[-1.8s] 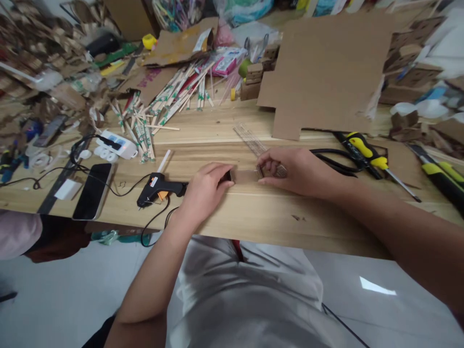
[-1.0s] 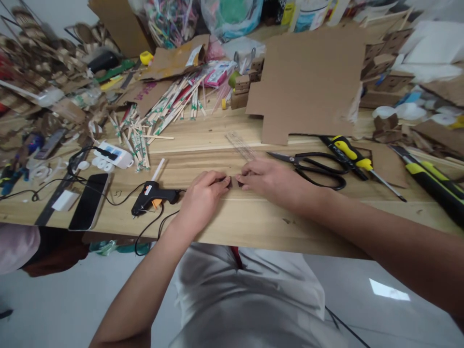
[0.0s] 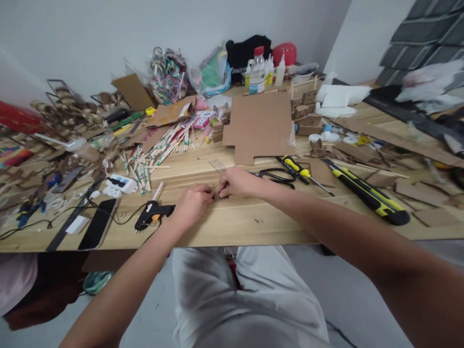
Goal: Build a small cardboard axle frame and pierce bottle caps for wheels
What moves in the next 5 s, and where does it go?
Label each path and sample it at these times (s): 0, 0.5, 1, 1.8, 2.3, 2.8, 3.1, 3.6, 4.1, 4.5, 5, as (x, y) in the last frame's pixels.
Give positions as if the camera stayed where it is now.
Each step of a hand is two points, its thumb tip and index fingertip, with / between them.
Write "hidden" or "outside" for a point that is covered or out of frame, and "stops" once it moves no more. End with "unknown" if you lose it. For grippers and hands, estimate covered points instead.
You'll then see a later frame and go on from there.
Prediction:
small folded cardboard strip: (216, 194) (216, 191) (214, 174) (204, 156) (199, 158) (194, 155) (192, 152) (189, 153) (190, 157) stops
yellow and black screwdriver: (304, 173) (304, 173) (304, 173) (305, 174) (265, 171) (218, 167) (214, 171) (216, 173) (215, 177) (212, 175) (211, 176)
left hand: (208, 197)/(214, 202) (208, 196)/(216, 199) (197, 183)/(203, 173) (202, 158)/(199, 160) (200, 155)/(196, 158) (196, 155)/(196, 156) stops
right hand: (220, 195)/(216, 198) (221, 195)/(212, 195) (219, 179)/(215, 183) (290, 161)/(299, 162) unknown

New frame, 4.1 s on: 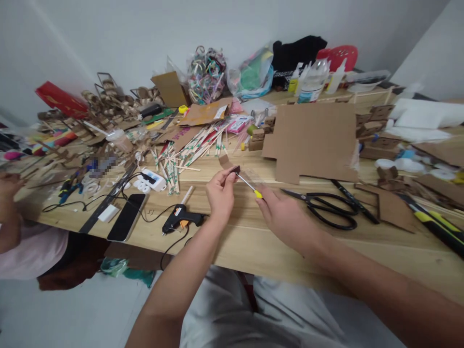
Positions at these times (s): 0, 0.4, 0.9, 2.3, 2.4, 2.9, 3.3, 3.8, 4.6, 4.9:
small folded cardboard strip: (228, 165) (228, 164) (226, 166) (227, 164) (228, 164) (236, 165) (247, 166) (249, 164) (241, 164) (256, 167)
yellow and black screwdriver: (257, 194) (259, 193) (257, 194) (260, 195) (260, 195) (264, 190) (274, 185) (277, 186) (265, 194) (275, 187)
left hand: (235, 168)/(235, 168) (235, 168)/(236, 168) (233, 168)/(234, 168) (234, 169)/(234, 167) (234, 169)/(234, 167) (244, 173)/(247, 168) (256, 182)/(262, 176) (254, 173)/(257, 173) (250, 174)/(253, 173) (257, 181)/(266, 180)
right hand: (258, 198)/(250, 194) (252, 195)/(244, 199) (252, 190)/(242, 200) (250, 192)/(240, 202) (250, 191)/(239, 202) (253, 188)/(244, 197) (252, 186)/(259, 194) (253, 176)/(260, 198) (251, 184)/(256, 204) (257, 175)/(262, 197)

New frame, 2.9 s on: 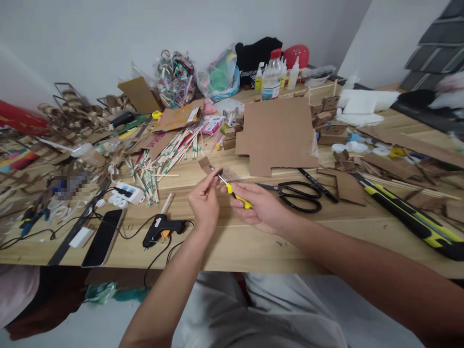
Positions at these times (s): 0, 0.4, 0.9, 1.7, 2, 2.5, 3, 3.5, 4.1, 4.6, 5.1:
small folded cardboard strip: (208, 167) (217, 167) (219, 165) (212, 166) (227, 167) (216, 165) (212, 164) (213, 166) (215, 168) (229, 170) (229, 171)
yellow and black screwdriver: (230, 189) (234, 184) (234, 186) (230, 193) (236, 186) (233, 196) (228, 205) (230, 200) (233, 195) (237, 187) (237, 190)
left hand: (216, 174)/(219, 168) (228, 181)/(233, 174) (225, 173)/(229, 172) (222, 174)/(226, 173) (230, 180)/(238, 178) (224, 178)/(228, 175) (219, 173)/(224, 173) (216, 171)/(215, 169) (224, 176)/(224, 173) (231, 180)/(236, 179) (231, 181)/(236, 179)
right hand: (226, 187)/(220, 198) (224, 186)/(232, 193) (222, 176)/(233, 197) (222, 184)/(231, 203) (225, 175)/(235, 195) (225, 186)/(231, 204) (221, 194)/(227, 212) (220, 192)/(228, 212) (221, 189)/(233, 205) (225, 177)/(234, 198) (226, 181)/(235, 199)

